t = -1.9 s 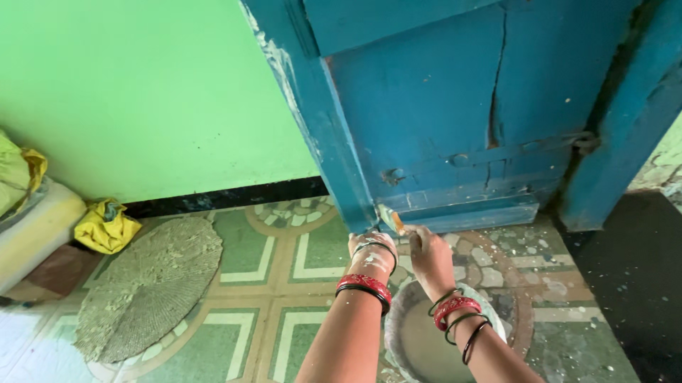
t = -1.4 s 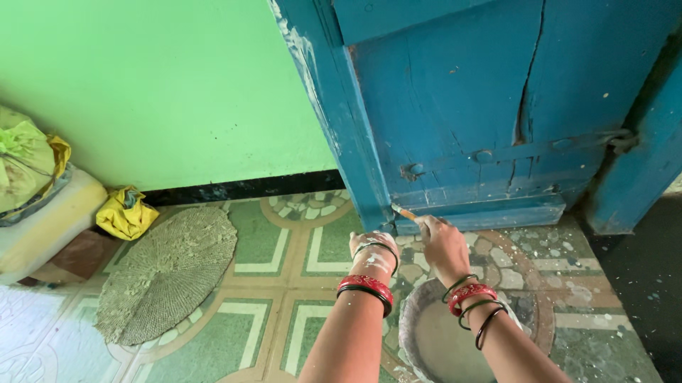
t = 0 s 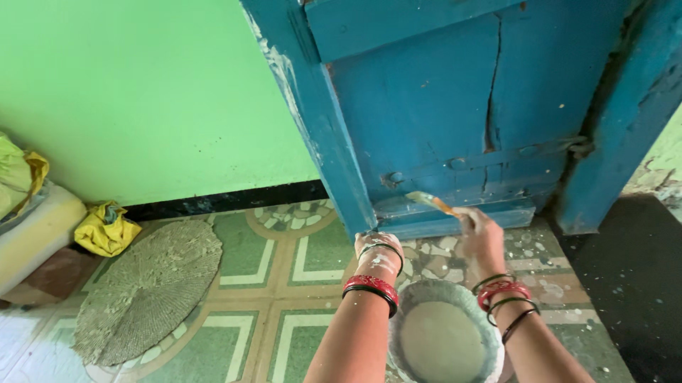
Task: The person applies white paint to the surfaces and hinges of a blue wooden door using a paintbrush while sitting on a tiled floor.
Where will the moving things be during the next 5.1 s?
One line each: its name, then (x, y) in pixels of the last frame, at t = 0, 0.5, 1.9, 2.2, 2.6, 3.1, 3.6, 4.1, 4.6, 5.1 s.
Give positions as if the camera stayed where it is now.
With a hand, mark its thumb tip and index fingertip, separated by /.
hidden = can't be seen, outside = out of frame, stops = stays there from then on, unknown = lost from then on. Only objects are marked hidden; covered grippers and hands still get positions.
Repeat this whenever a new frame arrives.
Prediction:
paintbrush with orange handle: (439, 204) (560, 197) (389, 230) (385, 231) (393, 228) (467, 217) (553, 213) (543, 229) (463, 229) (392, 246)
left hand: (392, 249)/(386, 248) (407, 250)/(401, 249) (384, 254)/(378, 250) (383, 256)/(377, 251) (383, 254)/(379, 250) (385, 257)/(381, 251) (402, 253)/(397, 251) (399, 253)/(394, 251) (382, 258)/(377, 254) (382, 255)/(376, 252)
right hand: (462, 217)/(457, 210) (582, 208)/(577, 202) (396, 248)/(402, 238) (398, 241)/(398, 244) (401, 231)/(396, 228) (479, 217)/(479, 212) (577, 211)/(575, 212) (557, 234)/(553, 233) (458, 250)/(462, 243) (405, 254)/(402, 250)

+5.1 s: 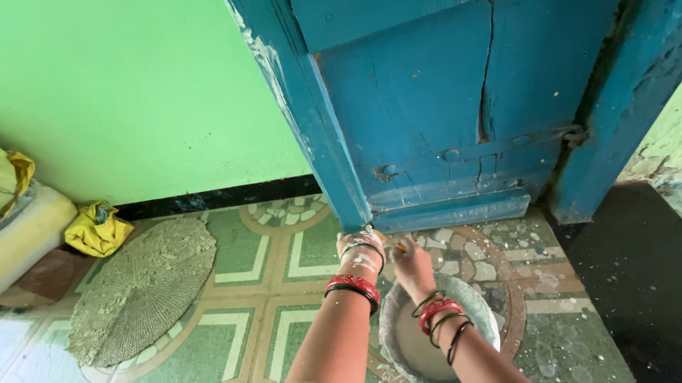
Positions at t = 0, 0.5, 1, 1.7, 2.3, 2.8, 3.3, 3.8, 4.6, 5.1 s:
paintbrush with orange handle: (384, 238) (469, 225) (530, 237) (399, 241) (374, 243) (370, 237) (391, 205) (434, 197) (451, 214) (426, 276)
left hand: (374, 248)/(368, 245) (405, 258)/(401, 225) (421, 264)/(403, 228) (365, 270)/(350, 239) (358, 276)/(342, 245) (360, 276)/(346, 244) (385, 253)/(380, 252) (439, 198)/(439, 212) (431, 252)/(442, 264) (411, 268)/(404, 264)
right hand: (396, 247)/(394, 242) (500, 241)/(497, 237) (542, 252)/(541, 247) (400, 259)/(396, 253) (379, 254)/(373, 255) (379, 250)/(376, 244) (424, 219)/(410, 215) (462, 203)/(452, 206) (462, 188)/(464, 197) (415, 261)/(426, 262)

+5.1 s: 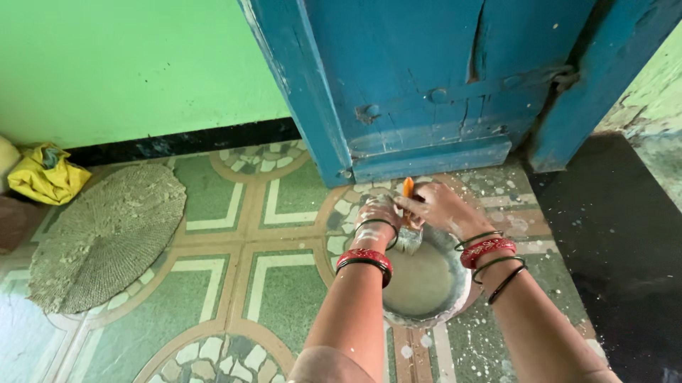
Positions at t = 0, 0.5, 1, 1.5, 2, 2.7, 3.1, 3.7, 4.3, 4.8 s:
paintbrush with orange handle: (409, 217) (408, 224) (407, 229) (408, 225) (404, 247) (411, 235) (415, 231) (415, 198) stops
left hand: (394, 211)/(387, 207) (382, 220)/(379, 216) (380, 221)/(379, 218) (374, 211)/(374, 210) (376, 213)/(374, 213) (378, 215)/(378, 214) stops
right hand: (400, 201)/(410, 204) (398, 220)/(412, 217) (414, 215)/(412, 216) (410, 226)/(414, 216) (408, 259)/(401, 255) (411, 232)/(407, 230) (416, 233)/(412, 230) (412, 204)/(408, 199) (416, 201)/(417, 196) (418, 200)/(417, 197)

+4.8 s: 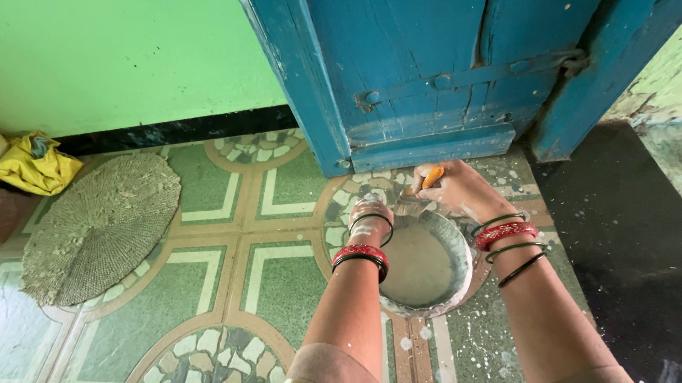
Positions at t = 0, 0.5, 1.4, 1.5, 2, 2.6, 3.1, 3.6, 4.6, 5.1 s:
paintbrush with orange handle: (418, 193) (418, 192) (420, 192) (423, 195) (451, 193) (453, 181) (433, 194) (447, 183) (445, 194) (463, 183)
right hand: (419, 196)/(419, 192) (417, 194)/(417, 190) (420, 195)/(418, 190) (424, 200)/(421, 199) (447, 190)/(453, 189) (450, 168)/(455, 171) (420, 172)/(439, 175) (441, 163)/(455, 167) (451, 166)/(458, 181) (474, 149)/(483, 162)

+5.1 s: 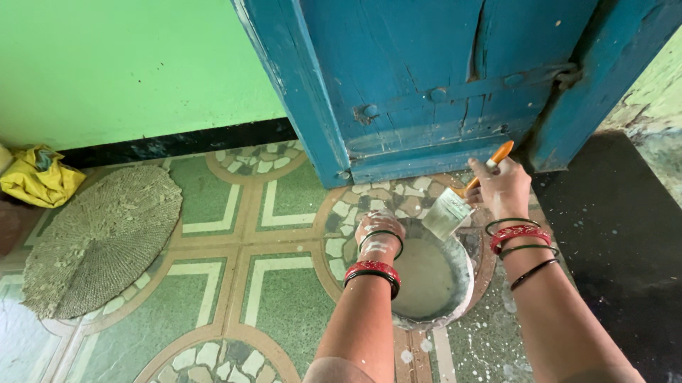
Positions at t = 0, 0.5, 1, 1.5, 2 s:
paintbrush with orange handle: (462, 194) (468, 182) (445, 202) (464, 190) (464, 155)
left hand: (392, 224)/(387, 225) (390, 226)/(384, 226) (390, 224)/(386, 225) (395, 223)/(393, 222) (393, 208)/(388, 210)
right hand: (473, 160)/(482, 172) (483, 144)/(484, 162) (443, 168)/(450, 183) (476, 157)/(480, 171) (490, 128)/(487, 134)

